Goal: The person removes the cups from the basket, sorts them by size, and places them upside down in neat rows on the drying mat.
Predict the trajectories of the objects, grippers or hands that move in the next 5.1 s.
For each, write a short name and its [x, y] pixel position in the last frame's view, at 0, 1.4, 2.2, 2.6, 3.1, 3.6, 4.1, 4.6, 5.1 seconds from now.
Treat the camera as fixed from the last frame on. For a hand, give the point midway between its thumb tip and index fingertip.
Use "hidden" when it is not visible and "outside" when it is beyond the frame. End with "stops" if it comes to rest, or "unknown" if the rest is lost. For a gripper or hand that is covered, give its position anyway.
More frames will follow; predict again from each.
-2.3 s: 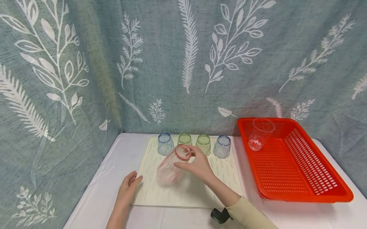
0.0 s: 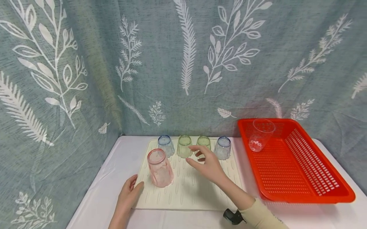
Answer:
tall clear glass: [260, 135] [260, 135] [260, 135] [260, 135] [260, 135] [261, 135] [262, 128] [263, 123] [253, 129]
right hand: [181, 152] [259, 118] [258, 135] [253, 138] [251, 138] [249, 137] [251, 132] [248, 127] [239, 132]

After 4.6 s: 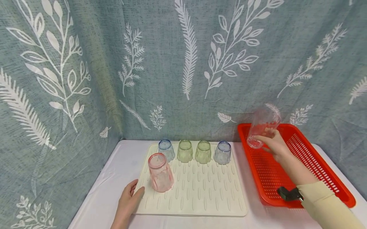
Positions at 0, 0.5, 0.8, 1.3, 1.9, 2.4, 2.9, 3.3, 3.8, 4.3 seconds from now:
tall clear glass: [263, 127] [253, 133] [243, 144] [221, 160] [212, 174] [212, 176] [208, 181] [204, 183] [201, 187] [204, 186]
left hand: [134, 181] [134, 181] [134, 181] [134, 181] [133, 179] [153, 179] [178, 176] [185, 176] [188, 180] [181, 176]
right hand: [248, 131] [239, 136] [230, 145] [212, 163] [204, 175] [204, 178] [203, 180] [201, 183] [199, 186] [204, 176]

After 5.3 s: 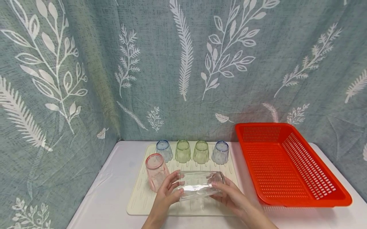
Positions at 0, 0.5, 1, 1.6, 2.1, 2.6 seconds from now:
tall clear glass: [201, 184] [203, 177] [203, 169] [196, 170] [191, 171] [189, 172]
left hand: [174, 177] [157, 178] [130, 177] [134, 179] stops
right hand: [202, 176] [207, 169] [203, 159] [191, 160] [182, 162] [180, 161]

